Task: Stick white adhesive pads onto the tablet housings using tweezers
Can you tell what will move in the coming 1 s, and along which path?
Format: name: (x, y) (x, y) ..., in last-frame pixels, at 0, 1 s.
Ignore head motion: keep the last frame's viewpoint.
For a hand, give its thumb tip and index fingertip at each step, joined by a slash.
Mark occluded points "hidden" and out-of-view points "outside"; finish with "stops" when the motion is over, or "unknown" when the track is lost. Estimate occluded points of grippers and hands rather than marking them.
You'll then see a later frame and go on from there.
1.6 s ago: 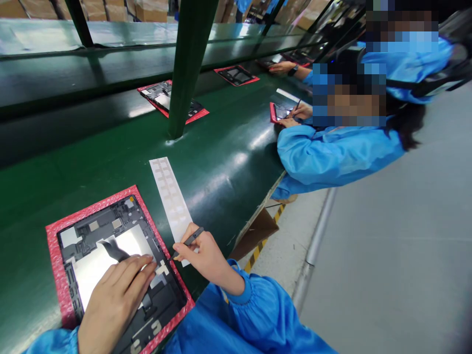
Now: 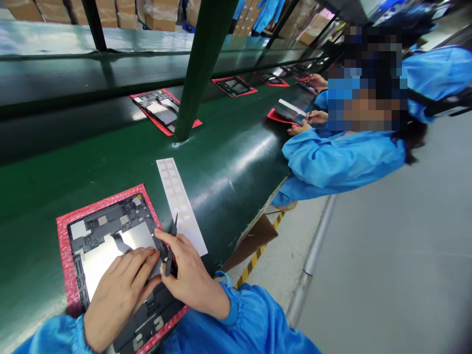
black tweezers: (172, 246) (193, 258)
tablet housing on red foam: (119, 267) (128, 272)
left hand: (159, 277)/(159, 254) (81, 302)/(86, 274)
right hand: (169, 269)/(154, 233) (183, 263)/(172, 258)

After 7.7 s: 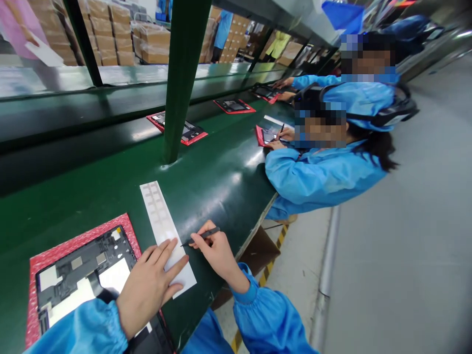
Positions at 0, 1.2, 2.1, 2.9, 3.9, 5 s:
black tweezers: (202, 236) (209, 236) (179, 265) (179, 266) (180, 265) (156, 267)
white adhesive pad: hidden (181, 249) (151, 291) (150, 291) (152, 288) hidden
left hand: (182, 281)/(190, 256) (177, 278)/(187, 255) (135, 309)/(142, 287) (136, 311)/(142, 287) (125, 310)/(154, 291) (139, 307)/(144, 283)
right hand: (192, 232)/(196, 238) (202, 229)/(207, 235) (166, 264)/(174, 268) (165, 265)/(173, 269) (166, 264)/(172, 271) (155, 293)/(135, 261)

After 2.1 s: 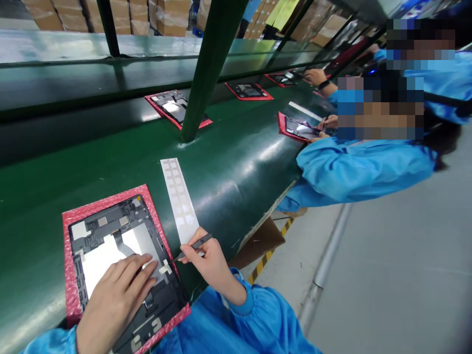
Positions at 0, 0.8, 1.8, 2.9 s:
black tweezers: (195, 246) (195, 247) (195, 246) (172, 246)
left hand: (151, 281)/(157, 262) (152, 283)/(157, 263) (142, 282)/(168, 268) (153, 280)/(158, 259)
right hand: (181, 244)/(189, 249) (180, 244)/(188, 249) (181, 244)/(187, 251) (170, 270)/(152, 238)

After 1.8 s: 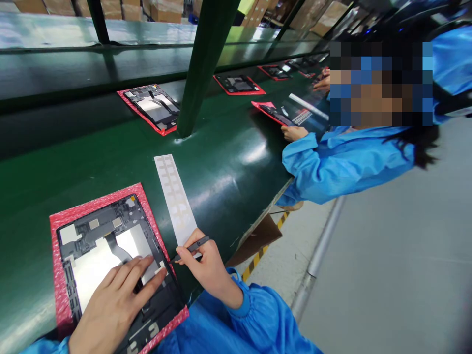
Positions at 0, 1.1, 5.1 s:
black tweezers: (192, 247) (168, 248) (217, 226)
tablet housing on red foam: (153, 106) (153, 106) (120, 299)
left hand: (137, 286)/(165, 269) (149, 283)/(154, 260) (154, 278)/(162, 260)
right hand: (178, 245)/(184, 252) (166, 272)/(146, 241) (210, 219)/(209, 223)

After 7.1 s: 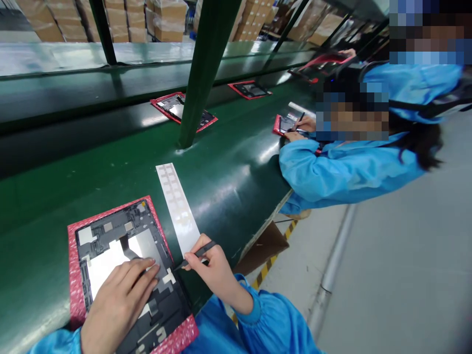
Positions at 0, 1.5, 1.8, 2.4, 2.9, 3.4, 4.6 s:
black tweezers: (197, 255) (198, 253) (199, 254) (207, 248) (176, 254) (170, 250) (193, 274)
left hand: (154, 284)/(160, 268) (152, 289)/(168, 274) (146, 287)/(172, 274) (146, 283)/(172, 269) (159, 287)/(163, 268) (158, 287)/(162, 269) (87, 304)/(92, 294)
right hand: (185, 252)/(192, 257) (184, 251)/(191, 257) (185, 252)/(192, 259) (204, 241)/(193, 240) (172, 274)/(156, 245) (172, 276)/(154, 244) (182, 328)/(172, 280)

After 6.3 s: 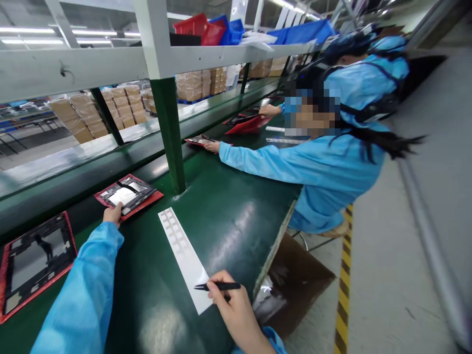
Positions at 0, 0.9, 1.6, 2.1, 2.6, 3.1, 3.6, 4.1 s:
black tweezers: (218, 286) (217, 257) (208, 240) (209, 241) (215, 242) (205, 299) stops
tablet housing on red foam: (128, 195) (137, 317) (132, 311) stops
white adhesive pad: hidden hidden hidden (193, 257) (198, 256) (179, 326) (181, 329) (181, 331)
left hand: (124, 200)/(123, 203) (159, 322)/(163, 308) (198, 281)/(203, 262) (198, 282)/(203, 262) (191, 279)/(195, 258) (166, 341)/(170, 321) stops
right hand: (210, 279)/(209, 290) (210, 252)/(214, 258) (200, 239)/(207, 243) (200, 239)/(207, 242) (209, 238)/(216, 245) (191, 296)/(200, 304) (192, 298)/(200, 307) (192, 300)/(199, 309)

